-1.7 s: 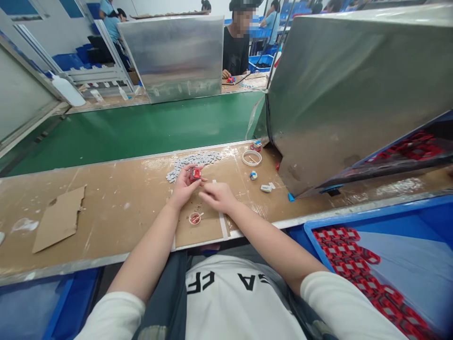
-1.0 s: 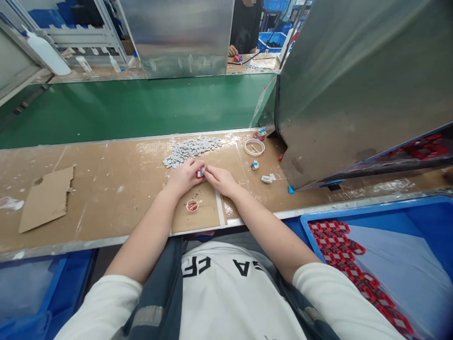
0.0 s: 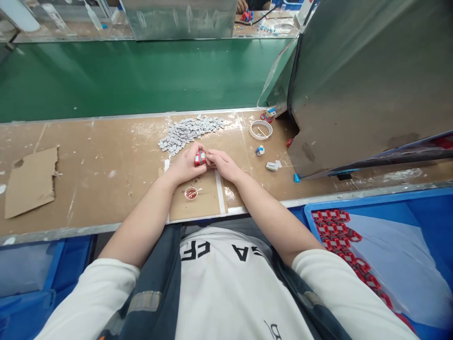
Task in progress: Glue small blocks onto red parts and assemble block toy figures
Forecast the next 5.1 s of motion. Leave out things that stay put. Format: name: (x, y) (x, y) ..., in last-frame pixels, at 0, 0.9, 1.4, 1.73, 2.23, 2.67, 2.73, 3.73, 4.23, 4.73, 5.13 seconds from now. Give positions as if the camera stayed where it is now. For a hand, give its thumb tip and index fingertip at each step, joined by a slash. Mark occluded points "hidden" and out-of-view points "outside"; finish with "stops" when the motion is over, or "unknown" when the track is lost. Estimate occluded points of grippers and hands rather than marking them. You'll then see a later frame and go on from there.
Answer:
red plastic toy body: (200, 159) (199, 158) (192, 148) (196, 149) (200, 154) (201, 156) (201, 155) (200, 154) (200, 155) (198, 153) (196, 151)
thin wooden glue stick: (195, 192) (195, 192) (194, 191) (194, 191) (205, 169) (214, 151) (214, 150) (212, 147) (212, 148) (212, 155) (194, 189)
left hand: (204, 165)/(204, 154) (204, 158)/(207, 149) (200, 154)/(195, 142) (205, 158)/(199, 142) (207, 164)/(206, 150) stops
right hand: (207, 155)/(214, 163) (202, 159)/(205, 164) (190, 191)/(204, 193) (189, 185)/(202, 190) (207, 158)/(219, 168) (220, 139)/(229, 154) (219, 139)/(227, 154) (211, 144)/(219, 157) (213, 143)/(221, 156) (216, 148)/(221, 161) (190, 187)/(205, 189)

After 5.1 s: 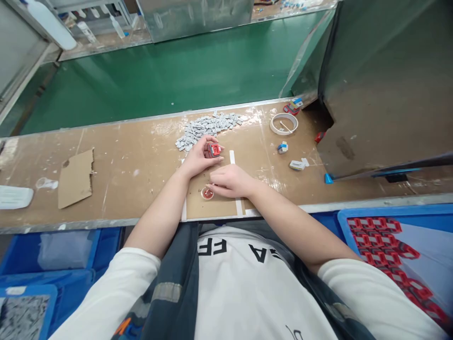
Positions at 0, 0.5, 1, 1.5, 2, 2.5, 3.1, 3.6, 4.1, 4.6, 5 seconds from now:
thin wooden glue stick: (210, 188) (218, 168) (226, 148) (225, 148) (224, 152) (226, 150) (227, 146) (227, 147) (227, 147) (227, 150) (209, 190)
right hand: (206, 187)/(221, 188) (219, 162)/(230, 172) (231, 139)/(234, 155) (230, 140)/(234, 155) (227, 142)/(236, 157) (230, 142)/(238, 156) (231, 139)/(238, 154) (231, 139)/(240, 154) (232, 138)/(240, 155) (232, 140)/(243, 156) (205, 192)/(220, 193)

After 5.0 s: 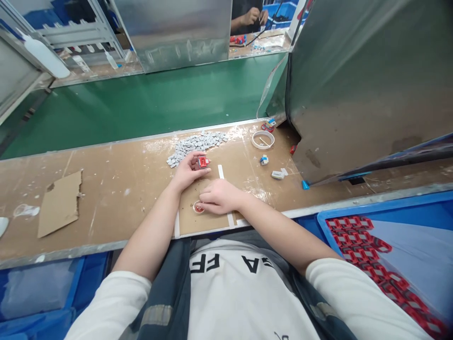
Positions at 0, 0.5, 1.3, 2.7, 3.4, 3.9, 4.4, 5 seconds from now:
red plastic toy body: (200, 162) (199, 162) (191, 168) (205, 164) hidden hidden (246, 212) (233, 214)
small blue and white block: (264, 161) (264, 161) (224, 158) (212, 158) hidden hidden (268, 198) (252, 211)
left hand: (212, 171)/(205, 156) (200, 172)/(205, 154) (186, 152)/(207, 167) (207, 171)/(206, 148) unknown
right hand: (197, 206)/(212, 206) (263, 170)/(264, 167) (222, 166)/(222, 151) (207, 161)/(210, 156) unknown

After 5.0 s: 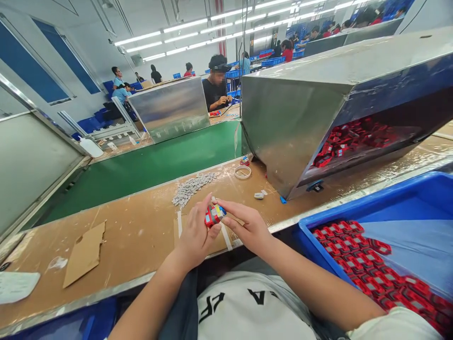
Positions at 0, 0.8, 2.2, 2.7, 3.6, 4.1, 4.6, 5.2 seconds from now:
red plastic toy body: (212, 218) (212, 238) (224, 277) (226, 268) (215, 262) (216, 264) (215, 272) (214, 272)
small blue and white block: (219, 212) (209, 224) (223, 254) (223, 251) (214, 247) (215, 248) (214, 253) (213, 253)
left hand: (218, 224)/(211, 196) (217, 248)/(202, 224) (232, 309)/(208, 263) (232, 306)/(209, 261) (206, 287)/(201, 258) (217, 292)/(204, 258) (220, 304)/(203, 259) (218, 287)/(205, 255)
right hand: (222, 221)/(212, 202) (211, 239)/(198, 218) (218, 276)/(234, 263) (213, 276)/(232, 265) (212, 286)/(235, 254) (211, 288)/(232, 255) (212, 299)/(230, 258) (212, 284)/(232, 256)

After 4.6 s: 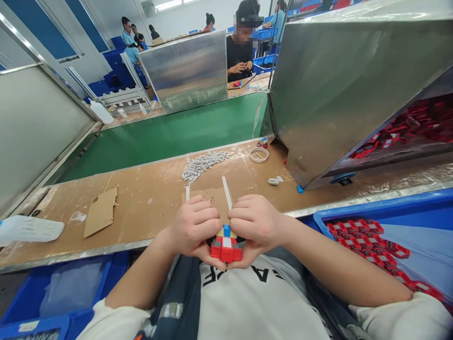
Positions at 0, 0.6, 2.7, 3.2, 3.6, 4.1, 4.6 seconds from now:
red plastic toy body: (226, 249) (225, 248) hidden hidden (214, 173) (224, 136) (214, 118)
small blue and white block: (226, 231) (225, 231) hidden hidden (209, 171) (221, 133) (213, 114)
left hand: (232, 281)/(214, 235) (230, 264)/(216, 232) unknown
right hand: (222, 274)/(243, 238) (222, 260)/(245, 237) (212, 187)/(215, 180) unknown

